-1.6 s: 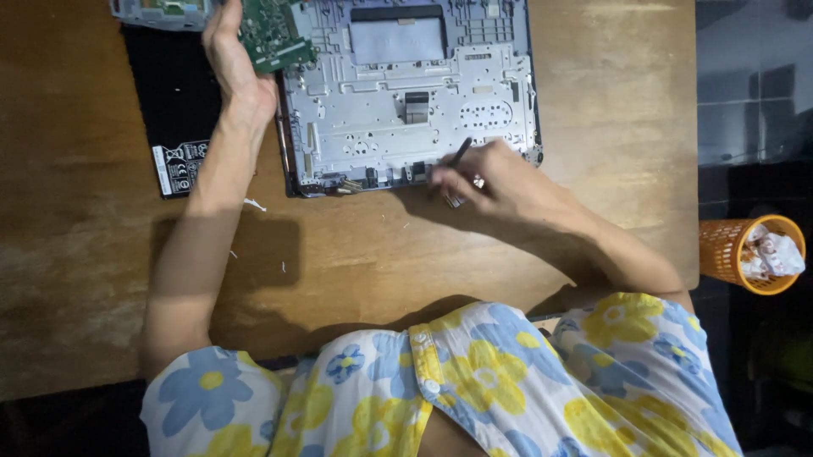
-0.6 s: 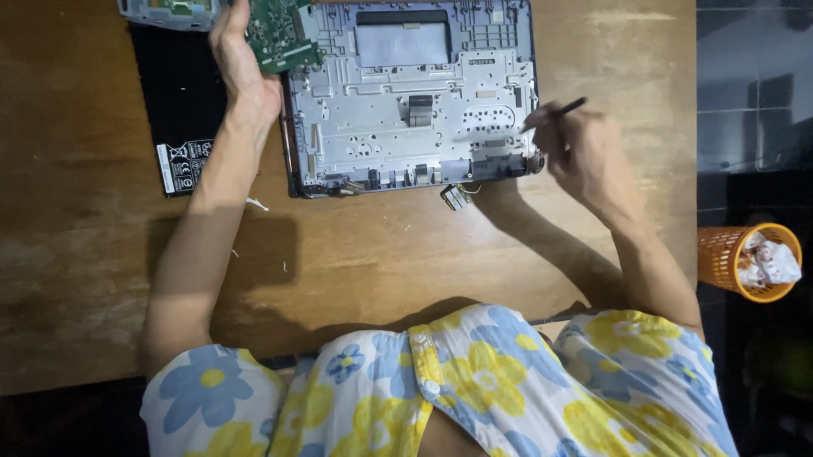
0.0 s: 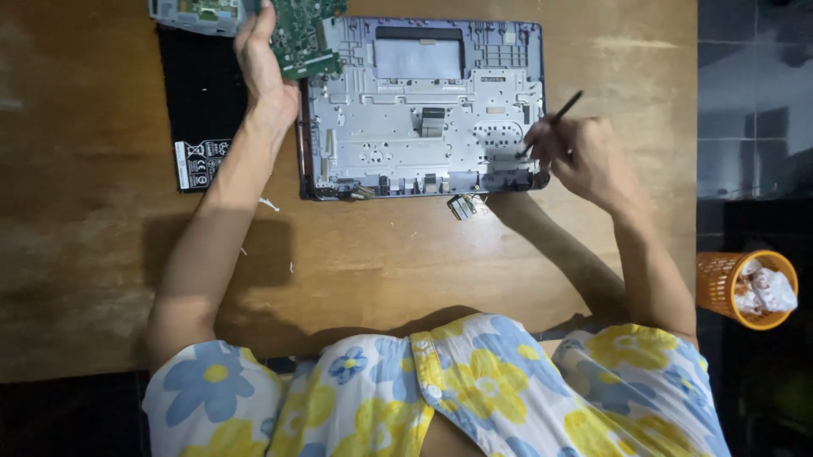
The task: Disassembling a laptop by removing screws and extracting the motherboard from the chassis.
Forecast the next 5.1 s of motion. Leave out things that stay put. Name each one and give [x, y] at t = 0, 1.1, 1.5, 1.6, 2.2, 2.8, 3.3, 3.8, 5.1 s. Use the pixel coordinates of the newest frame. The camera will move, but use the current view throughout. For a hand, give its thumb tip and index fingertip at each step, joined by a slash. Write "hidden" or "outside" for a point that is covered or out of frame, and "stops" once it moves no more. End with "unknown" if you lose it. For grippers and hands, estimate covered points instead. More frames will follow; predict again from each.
green laptop motherboard: [305, 30] [314, 28] [329, 26] [332, 30] [423, 52] [440, 61] [435, 62] [449, 56] [421, 52]
thin black brush: [551, 123] [380, 127] [401, 133] [408, 113] [454, 114] [442, 114] [433, 127] [449, 110] [500, 96]
left hand: [269, 6]/[283, 10] [273, 10]/[278, 1] [286, 10]/outside [285, 8]/outside [359, 42]/[354, 82] [350, 44]/[385, 46] [340, 45]/[379, 45] [352, 50]/[393, 51] [370, 54]/[357, 32]
right hand: [534, 133]/[528, 147] [370, 133]/[366, 149] [388, 138]/[389, 156] [404, 119]/[407, 142] [429, 107]/[418, 123] [419, 116]/[404, 121] [410, 123]/[405, 135] [438, 104]/[417, 114] [489, 99]/[466, 107]

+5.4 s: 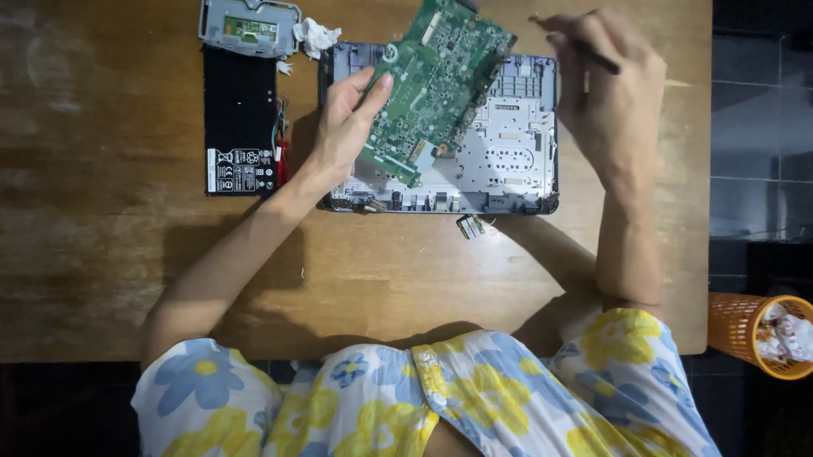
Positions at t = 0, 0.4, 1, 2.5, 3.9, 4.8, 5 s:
green laptop motherboard: [436, 84] [439, 80] [409, 90] [173, 86] [406, 189] [401, 164] [403, 161]
thin black brush: [578, 46] [506, 127] [529, 77] [301, 147] stops
left hand: [389, 81]/[403, 75] [415, 120]/[437, 130] [436, 155]/[452, 152] [197, 92]/[248, 109] [353, 158]/[354, 143] [352, 137]/[350, 121] [355, 138]/[351, 117]
right hand: [554, 40]/[538, 36] [476, 122]/[457, 139] [503, 70]/[485, 75] [319, 131]/[308, 130] [482, 215]/[472, 193] [478, 194]/[467, 152] [477, 198]/[466, 160]

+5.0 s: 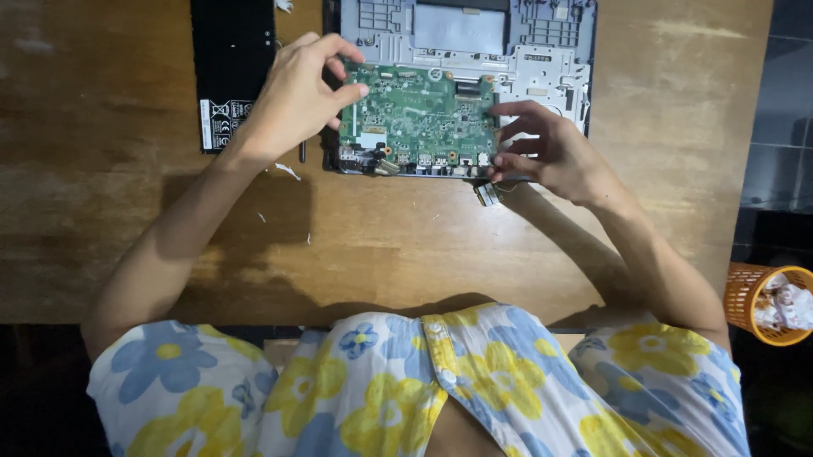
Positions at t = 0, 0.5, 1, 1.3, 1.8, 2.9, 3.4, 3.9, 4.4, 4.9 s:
green laptop motherboard: [418, 118] [415, 117] [410, 117] [412, 117] [409, 124] [423, 120] [421, 120] [422, 120] [414, 122] [412, 134]
left hand: [365, 90]/[361, 65] [366, 89]/[351, 54] [386, 183]/[389, 173] [379, 187]/[377, 192] [383, 186]/[382, 189] [406, 179]/[428, 155] [403, 162]/[426, 156] [404, 166]/[425, 157] [415, 187]/[428, 156] [295, 112]/[274, 108]
right hand: [498, 163]/[488, 119] [494, 174]/[485, 138] [436, 170]/[435, 86] [437, 179]/[418, 93] [442, 184]/[411, 101] [490, 129]/[476, 91] [477, 171]/[468, 101] stops

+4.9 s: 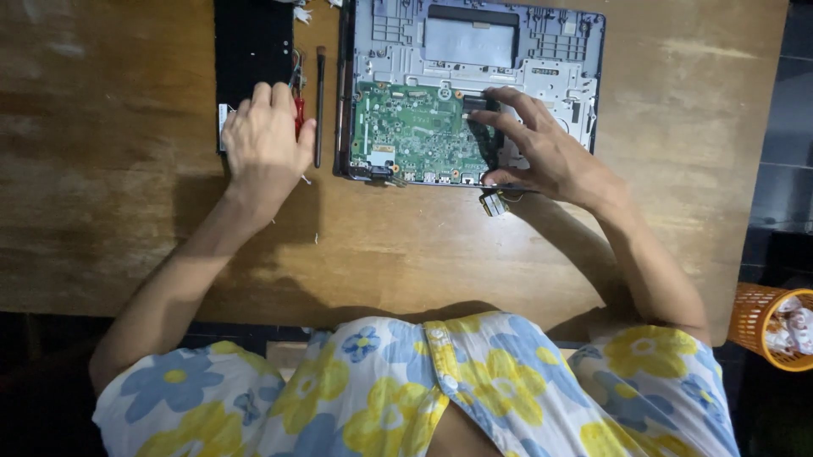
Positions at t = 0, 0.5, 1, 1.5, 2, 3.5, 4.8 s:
red-handled screwdriver: [300, 107] [303, 105] [363, 101] [429, 99] [441, 101] [436, 114] [458, 114]
left hand: [308, 119]/[288, 115] [300, 122]/[285, 118] [355, 111]/[365, 113] [428, 119]/[429, 102] [403, 83]/[404, 64] [409, 73]/[404, 73] [417, 104]/[416, 103]
right hand: [483, 183]/[473, 116] [482, 187]/[473, 120] [447, 186]/[439, 136] [439, 141]/[438, 117] [450, 146]/[452, 123] [449, 152]/[452, 129] [485, 123]/[477, 106]

